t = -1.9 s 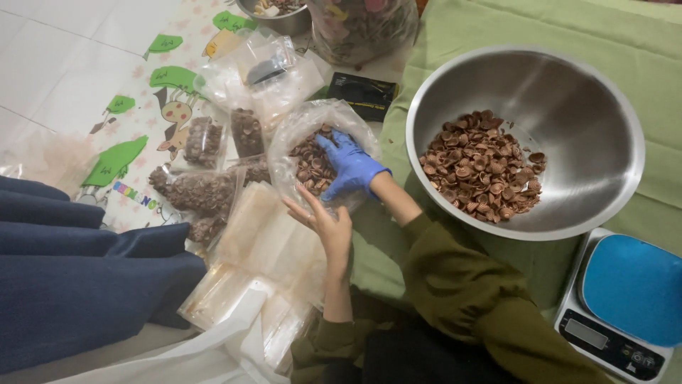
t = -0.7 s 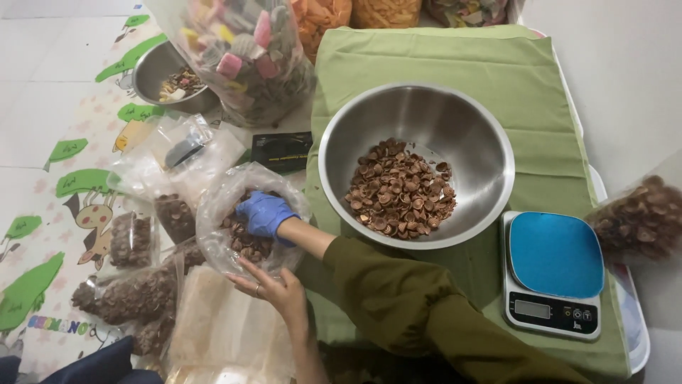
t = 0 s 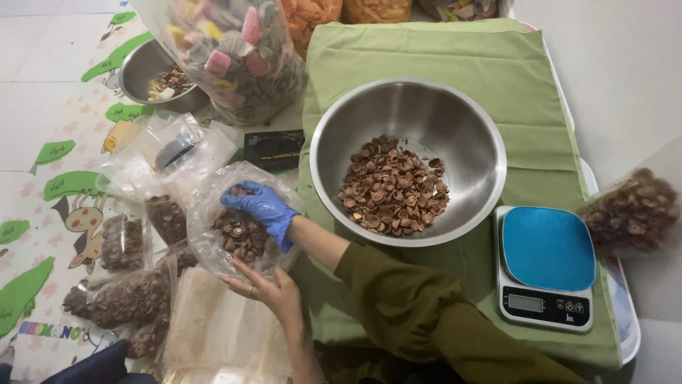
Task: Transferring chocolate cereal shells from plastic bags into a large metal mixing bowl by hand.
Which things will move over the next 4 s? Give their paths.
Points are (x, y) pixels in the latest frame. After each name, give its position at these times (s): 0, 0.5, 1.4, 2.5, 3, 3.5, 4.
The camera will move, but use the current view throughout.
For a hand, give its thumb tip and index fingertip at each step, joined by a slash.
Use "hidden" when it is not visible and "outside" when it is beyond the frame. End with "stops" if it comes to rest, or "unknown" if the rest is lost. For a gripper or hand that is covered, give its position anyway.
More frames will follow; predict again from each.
handful of chocolate cereal shells: (238, 193) (312, 178) (390, 162) hidden hidden hidden hidden
handful of chocolate cereal shells: hidden hidden hidden hidden hidden (236, 216) (214, 197)
right hand: (220, 199)/(223, 196) (305, 146)/(307, 153) (378, 168)/(384, 147) (258, 258)/(229, 225) (257, 244)/(226, 227) (231, 229)/(225, 218) (206, 205)/(206, 196)

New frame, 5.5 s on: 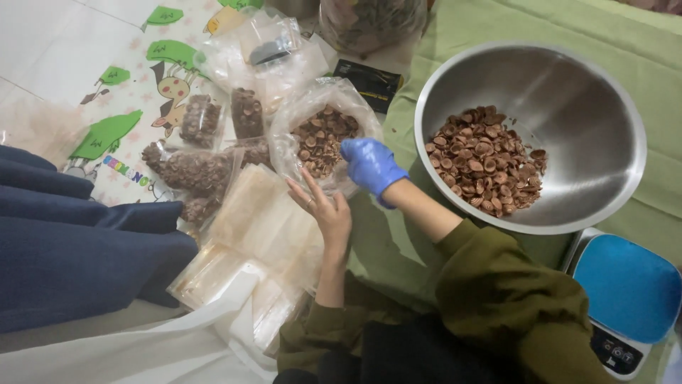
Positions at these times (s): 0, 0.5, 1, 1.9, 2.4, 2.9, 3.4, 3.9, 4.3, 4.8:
handful of chocolate cereal shells: hidden hidden hidden (324, 128) (450, 119) (481, 134) hidden hidden hidden hidden
right hand: (352, 162)/(346, 158) (305, 170)/(301, 155) (314, 171)/(298, 136) (325, 137)/(319, 130) (437, 126)/(441, 111) (467, 139)/(481, 118) (317, 166)/(320, 147) (316, 181)/(305, 137) (330, 167)/(320, 145) (326, 179)/(306, 141)

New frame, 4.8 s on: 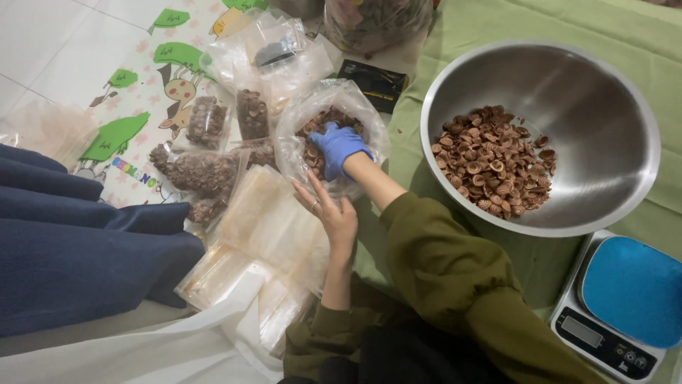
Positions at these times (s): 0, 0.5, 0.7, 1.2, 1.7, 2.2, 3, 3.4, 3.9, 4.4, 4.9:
handful of chocolate cereal shells: hidden hidden hidden hidden hidden (322, 129) (415, 86) (533, 118) hidden hidden hidden
right hand: (331, 178)/(311, 140) (330, 176)/(311, 141) (328, 174)/(312, 141) (333, 174)/(315, 141) (331, 147)/(318, 138) (316, 140)/(311, 126) (381, 101)/(388, 78) (514, 113)/(528, 92) (368, 145)/(370, 111) (320, 172)/(320, 114) (325, 175)/(314, 130)

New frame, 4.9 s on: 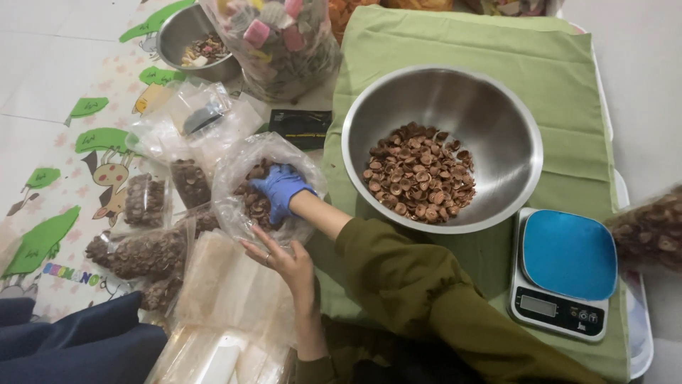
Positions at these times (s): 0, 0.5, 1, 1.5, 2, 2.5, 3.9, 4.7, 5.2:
handful of chocolate cereal shells: hidden hidden (259, 182) (274, 173) (408, 149) (398, 159) hidden hidden hidden
handful of chocolate cereal shells: hidden hidden hidden hidden hidden hidden hidden (269, 174) (349, 140)
right hand: (271, 224)/(250, 183) (276, 214)/(256, 195) (265, 186)/(257, 184) (274, 183)/(267, 172) (402, 151)/(400, 136) (387, 165)/(385, 142) (273, 221)/(247, 207) (270, 198)/(260, 185) (331, 140)/(329, 128)

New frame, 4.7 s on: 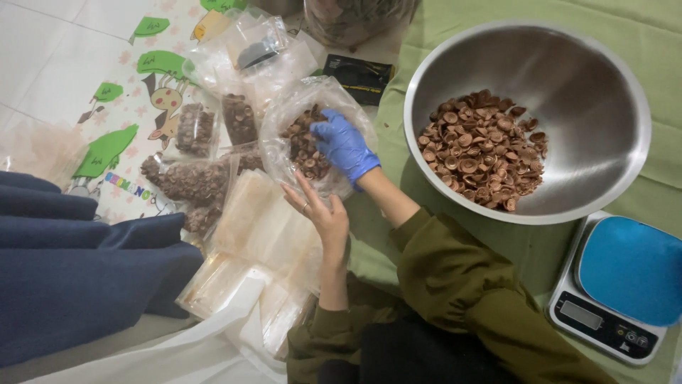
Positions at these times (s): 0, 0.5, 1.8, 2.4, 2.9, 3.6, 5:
handful of chocolate cereal shells: (319, 119) (421, 90) hidden hidden hidden hidden hidden
left hand: (332, 201)/(297, 171) (331, 203)/(296, 174) (333, 202)/(299, 172) (334, 203)/(300, 171) (339, 194)/(329, 179) (360, 197)/(361, 189) (522, 220)/(525, 219)
right hand: (316, 144)/(308, 130) (401, 88)/(402, 73) (318, 179)/(297, 150) (315, 147)/(315, 144) (321, 151)/(313, 151) (306, 132)/(311, 118) (552, 191)/(560, 181)

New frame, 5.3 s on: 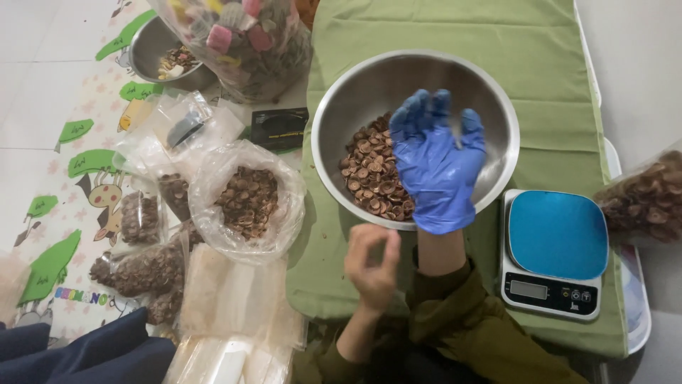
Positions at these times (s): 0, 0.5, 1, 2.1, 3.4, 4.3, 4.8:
left hand: (393, 233)/(394, 233) (381, 235)/(378, 230) (378, 245)/(376, 230) (384, 234)/(368, 203) (269, 261)/(237, 278) (280, 258)/(240, 270) (280, 259)/(242, 270)
right hand: (453, 122)/(440, 110) (421, 135)/(395, 126) (452, 136)/(423, 127) (430, 142)/(410, 146) (237, 215)/(229, 204) (266, 233)/(238, 211) (267, 224)/(232, 207)

